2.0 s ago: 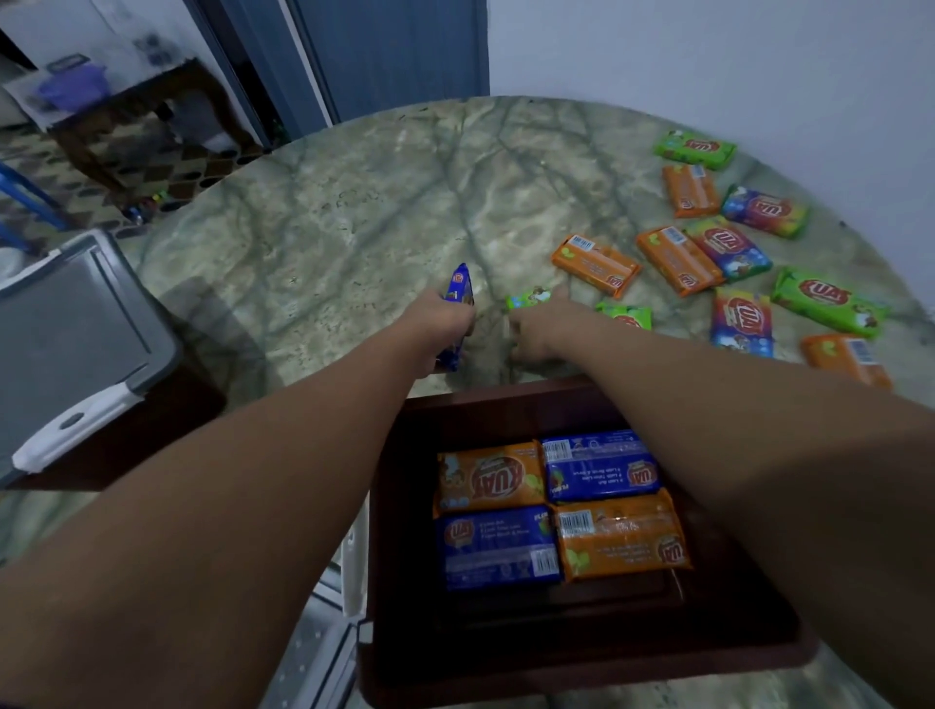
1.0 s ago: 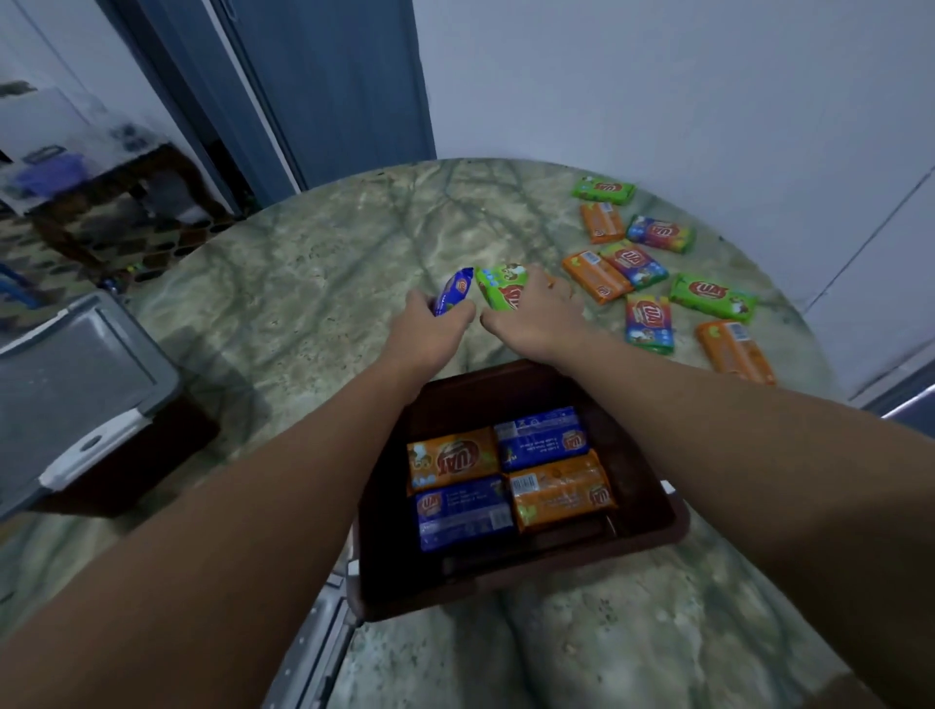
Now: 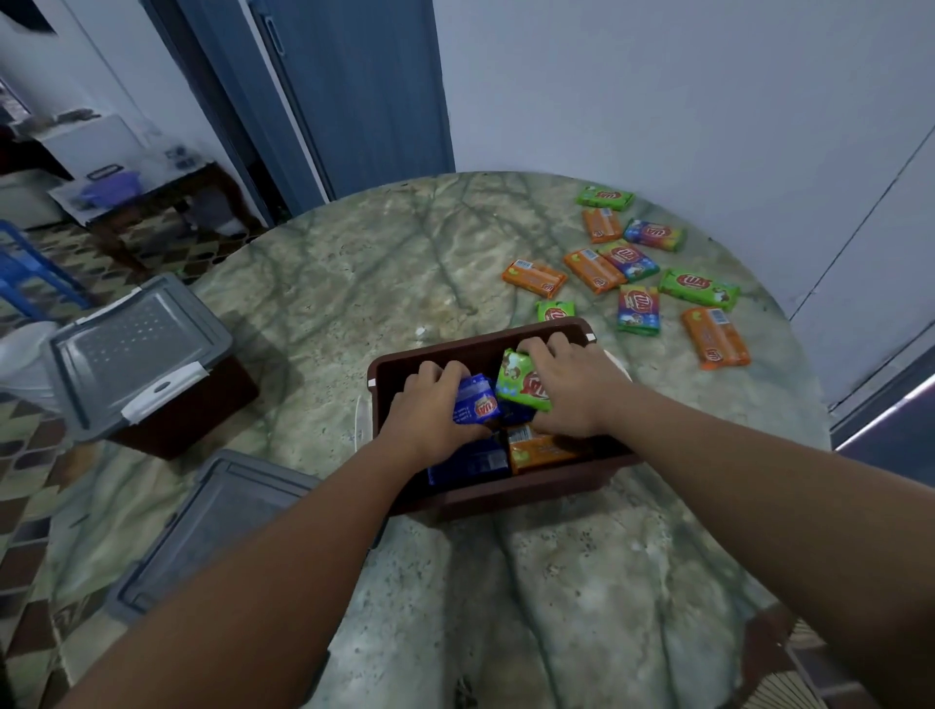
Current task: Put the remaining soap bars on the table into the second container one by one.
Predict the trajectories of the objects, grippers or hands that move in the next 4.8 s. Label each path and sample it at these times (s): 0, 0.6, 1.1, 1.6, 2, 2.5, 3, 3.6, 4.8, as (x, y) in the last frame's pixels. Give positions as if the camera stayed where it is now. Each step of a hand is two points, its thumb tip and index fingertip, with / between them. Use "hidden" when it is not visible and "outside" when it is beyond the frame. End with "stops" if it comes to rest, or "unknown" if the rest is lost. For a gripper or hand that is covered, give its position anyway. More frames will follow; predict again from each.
open brown plastic container: (500, 427) (500, 427) (500, 427) (500, 427) (504, 415) (506, 400) (492, 377) stops
left hand: (493, 431)/(470, 375) (478, 431)/(481, 395) (480, 414)/(487, 395) (438, 374)/(424, 333) (420, 351)/(423, 342) (455, 335)/(450, 313) (649, 291)/(639, 297) (656, 311)/(642, 303) (675, 309)/(661, 306)
right hand: (528, 425)/(524, 345) (545, 408)/(512, 373) (555, 396)/(507, 377) (569, 362)/(543, 316) (577, 354)/(537, 310) (555, 324)/(555, 293) (697, 309)/(701, 297) (720, 323)/(738, 309) (691, 347)/(734, 324)

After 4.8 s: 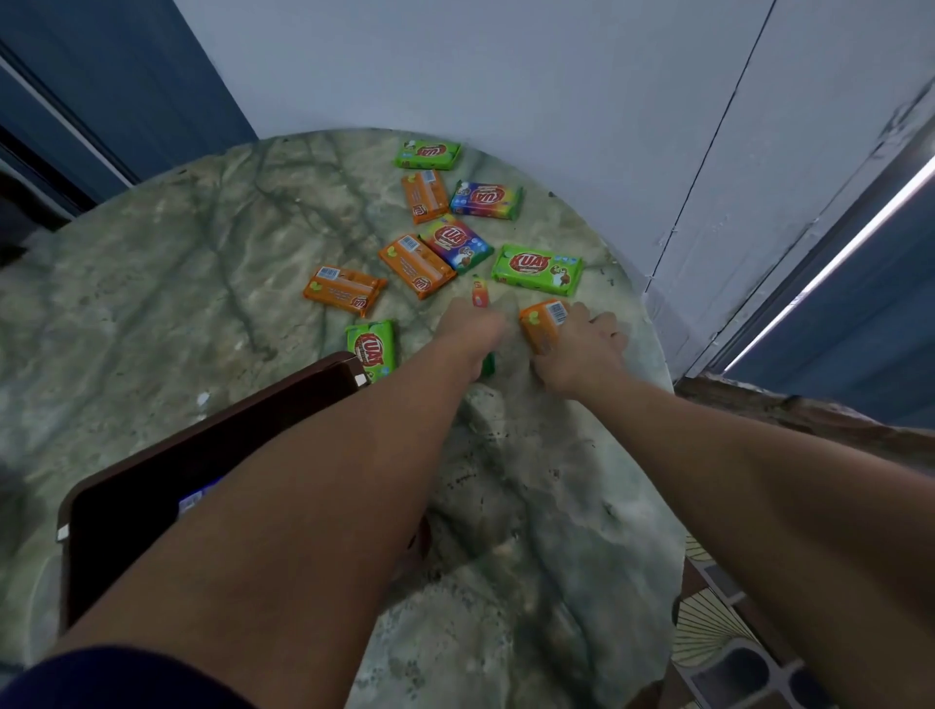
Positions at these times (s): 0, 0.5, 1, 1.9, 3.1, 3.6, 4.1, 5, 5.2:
open brown plastic container: (219, 475) (219, 475) (219, 475) (219, 475) (265, 523) (338, 483) (399, 452) stops
rainbow soap bar: (482, 322) (403, 317) (280, 309) (257, 528) (375, 483) stops
orange soap bar: (545, 325) (509, 299) (380, 320) (312, 496) (473, 440) stops
left hand: (499, 317)/(487, 311) (455, 296)/(435, 277) (294, 351)/(269, 336) (268, 587)/(236, 505) (110, 525)/(79, 525) (185, 477)/(159, 466) (260, 429)/(217, 423) (369, 336)/(335, 328) (381, 340)/(351, 333)
right hand: (530, 357)/(576, 315) (477, 330)/(547, 289) (339, 373)/(416, 302) (325, 555)/(282, 459) (371, 433)/(382, 380) (443, 398)/(451, 342) (478, 348)/(513, 305) (409, 269)/(417, 279) (412, 271)/(423, 278)

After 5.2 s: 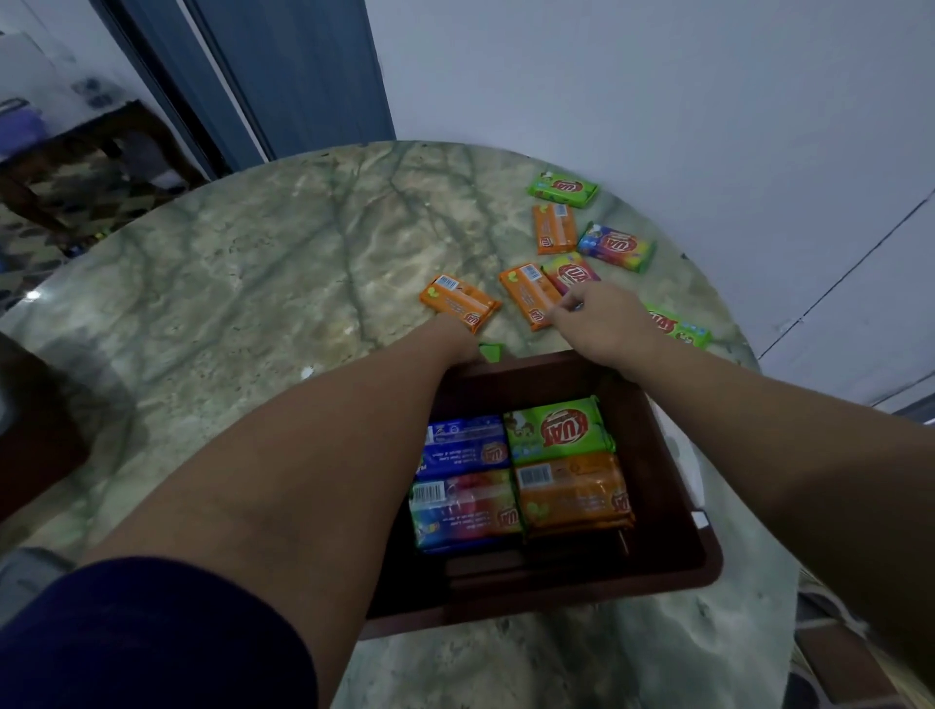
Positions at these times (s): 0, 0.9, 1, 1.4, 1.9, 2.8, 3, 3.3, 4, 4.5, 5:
open brown plastic container: (526, 490) (526, 490) (526, 490) (526, 490) (526, 490) (526, 490) (526, 490) (526, 490) (526, 490) (515, 472) (491, 426)
green soap bar: (489, 352) (543, 296) (543, 295) (541, 288) (509, 264) (483, 430) (484, 432) (481, 438) (432, 391) stops
green soap bar: (676, 327) (632, 319) (635, 319) (627, 323) (606, 253) (542, 426) (539, 424) (538, 427) (524, 370) stops
left hand: (492, 363)/(461, 346) (540, 315)/(523, 282) (540, 315)/(523, 282) (546, 310)/(516, 275) (535, 279)/(500, 266) (484, 473)/(480, 401) (486, 470)/(487, 400) (487, 475)/(491, 415) (427, 408)/(390, 366) (385, 399)/(373, 387) (367, 366)/(355, 358)
right hand: (547, 306)/(555, 315) (620, 352)/(644, 309) (614, 361)/(645, 318) (611, 350)/(652, 324) (571, 271)/(612, 255) (548, 475)/(522, 391) (547, 469)/(521, 388) (550, 469)/(523, 387) (583, 382)/(607, 331) (602, 383)/(573, 337) (567, 343)/(541, 299)

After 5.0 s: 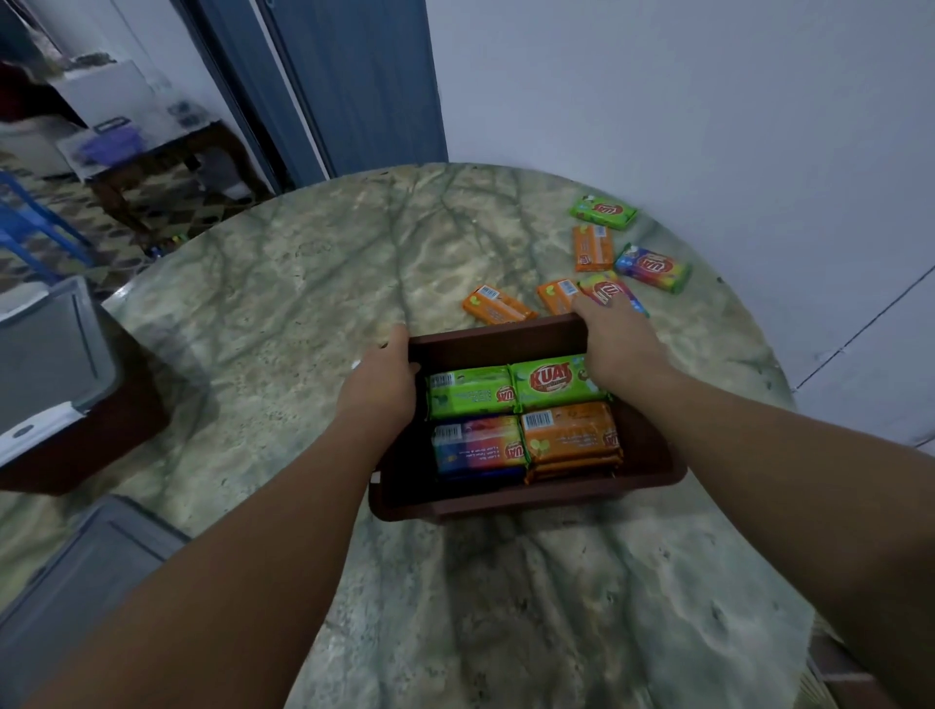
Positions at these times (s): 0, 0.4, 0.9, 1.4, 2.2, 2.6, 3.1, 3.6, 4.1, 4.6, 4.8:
orange soap bar: (497, 306) (497, 306) (497, 306) (497, 306) (507, 294) (496, 287) (491, 263) (493, 296) (500, 393) (496, 424) (496, 425)
orange soap bar: (558, 295) (558, 295) (558, 295) (558, 295) (559, 297) (553, 309) (548, 247) (555, 268) (562, 361) (555, 406) (554, 410)
left hand: (414, 360)/(404, 353) (412, 355)/(402, 347) (464, 292)/(458, 301) (501, 319)/(506, 298) (512, 319)/(483, 288) (508, 308)/(477, 292) (506, 283)/(472, 270) (510, 322)/(472, 297) (507, 430)/(480, 381) (497, 458)/(486, 394) (496, 464)/(490, 393)
right hand: (598, 352)/(576, 310) (599, 345)/(575, 304) (565, 277)/(566, 289) (558, 286)/(570, 282) (553, 324)/(570, 288) (561, 318)/(575, 308) (534, 264)/(575, 236) (547, 309)/(579, 253) (572, 410)/(572, 339) (571, 447)/(553, 373) (566, 453)/(549, 374)

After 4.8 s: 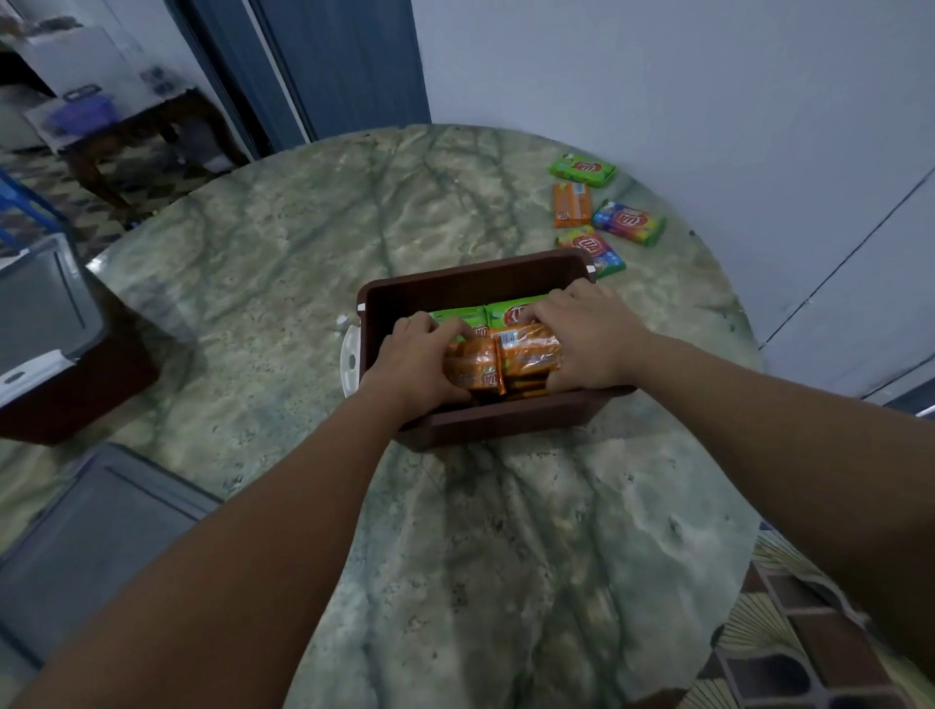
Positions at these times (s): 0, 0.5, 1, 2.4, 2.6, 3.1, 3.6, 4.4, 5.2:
open brown plastic container: (489, 354) (489, 354) (489, 354) (479, 310) (474, 305) (487, 291) stops
orange soap bar: (473, 364) (471, 371) (469, 372) (458, 322) stops
orange soap bar: (529, 349) (528, 360) (526, 360) (524, 296) stops
rainbow soap bar: (590, 250) (590, 250) (590, 250) (590, 250) (590, 250) (590, 250) (591, 250) (592, 251) (602, 233)
left hand: (474, 400)/(468, 334) (479, 404)/(466, 348) (479, 402)/(466, 352) (375, 321)/(340, 289) (371, 313)/(334, 283) (494, 214)/(476, 201) (643, 205)/(631, 200) (613, 251)/(565, 234) (628, 251)/(597, 241)
right hand: (539, 386)/(524, 314) (544, 388)/(526, 326) (536, 384)/(516, 326) (551, 247)/(553, 240) (546, 242)/(552, 236) (604, 208)/(605, 227) (666, 228)/(661, 224) (652, 230)/(645, 214) (629, 239)/(624, 236)

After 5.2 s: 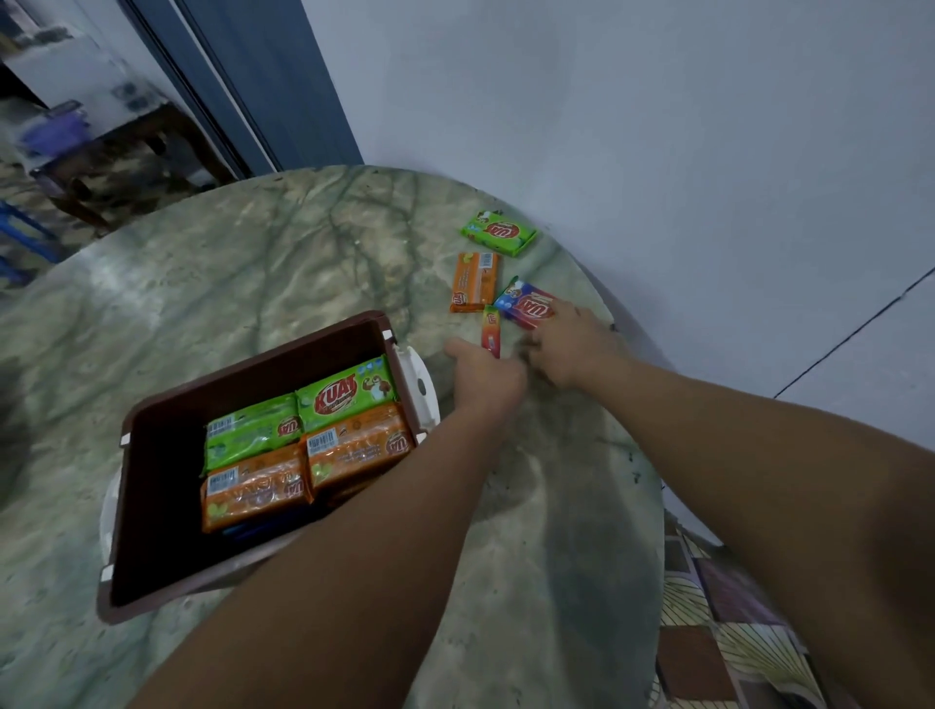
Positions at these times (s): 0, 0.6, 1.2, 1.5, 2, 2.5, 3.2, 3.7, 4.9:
open brown plastic container: (263, 460) (263, 460) (263, 460) (263, 460) (263, 460) (263, 460) (263, 460) (263, 460) (295, 393)
rainbow soap bar: (491, 332) (488, 333) (446, 271) (319, 296) (221, 383) (277, 416) (282, 407) (262, 394) (262, 394)
rainbow soap bar: (527, 306) (529, 352) (497, 287) (399, 292) (315, 371) (331, 394) (319, 395) (339, 386) (339, 386)
left hand: (513, 365)/(476, 350) (499, 376)/(469, 349) (464, 303)/(437, 295) (333, 322)/(309, 319) (225, 401)/(189, 395) (260, 450)/(258, 388) (261, 428)/(270, 396) (172, 462)/(109, 445) (189, 425)/(158, 417)
right hand: (521, 343)/(526, 330) (523, 387)/(560, 335) (470, 322)/(523, 295) (348, 338)/(431, 281) (317, 434)/(315, 344) (337, 429)/(307, 356) (331, 400)/(297, 384) (377, 366)/(388, 313) (400, 307)/(400, 285)

